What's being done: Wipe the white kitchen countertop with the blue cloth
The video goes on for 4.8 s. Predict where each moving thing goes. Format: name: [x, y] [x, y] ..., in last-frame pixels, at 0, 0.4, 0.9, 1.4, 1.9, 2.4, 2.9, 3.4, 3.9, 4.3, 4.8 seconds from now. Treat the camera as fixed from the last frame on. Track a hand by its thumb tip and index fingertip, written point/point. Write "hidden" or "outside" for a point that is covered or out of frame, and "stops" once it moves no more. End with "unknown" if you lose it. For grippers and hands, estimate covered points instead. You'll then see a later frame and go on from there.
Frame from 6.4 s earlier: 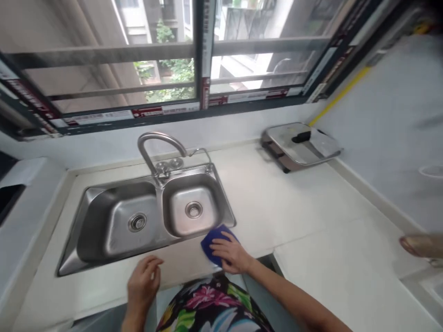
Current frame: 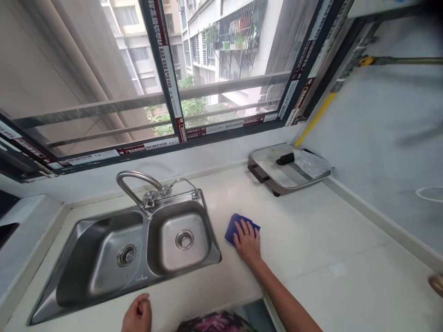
blue cloth: [240, 229] [265, 269] outside [340, 322] [335, 295] outside outside outside outside outside outside
left hand: [144, 301]/[146, 299] [193, 286]/[197, 284] [222, 293]/[228, 296] [222, 294]/[229, 297] [223, 292]/[228, 291] [226, 291]/[227, 286] [304, 311]/[308, 303] outside outside outside outside
right hand: [237, 235]/[236, 223] [262, 279]/[260, 261] outside [329, 324]/[344, 314] [322, 299]/[333, 288] outside outside outside outside outside outside

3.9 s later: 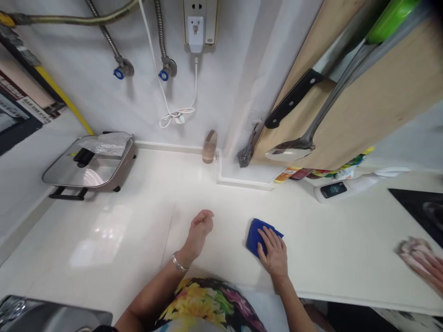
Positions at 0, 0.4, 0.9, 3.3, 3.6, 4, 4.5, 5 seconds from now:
blue cloth: [262, 236] [262, 236] [263, 235] [298, 208] [303, 240] [306, 250] [337, 259] [361, 255]
left hand: [211, 225]/[211, 219] [208, 214]/[215, 208] [212, 234]/[229, 241] unknown
right hand: [260, 244]/[259, 230] [261, 243]/[261, 229] [262, 242]/[261, 228] [291, 208]/[299, 203] [295, 239]/[305, 232] [296, 246]/[309, 240] [326, 261]/[337, 250] [351, 253]/[363, 247]

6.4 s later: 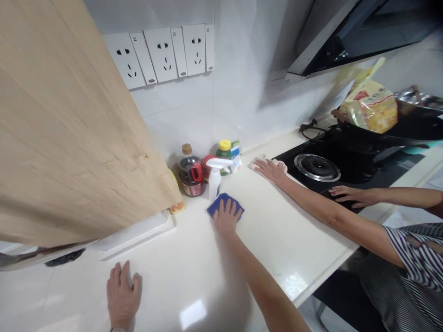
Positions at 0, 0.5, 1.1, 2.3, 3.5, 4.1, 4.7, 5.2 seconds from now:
blue cloth: [225, 207] [218, 205] [245, 281] [231, 189] [214, 271] [277, 278] [270, 230] [232, 193]
right hand: [217, 211]/[223, 200] [210, 211]/[216, 200] [240, 290]/[239, 269] [229, 194]/[226, 185] [207, 288]/[205, 262] [277, 291]/[272, 268] [263, 233]/[268, 220] [230, 193]/[226, 189]

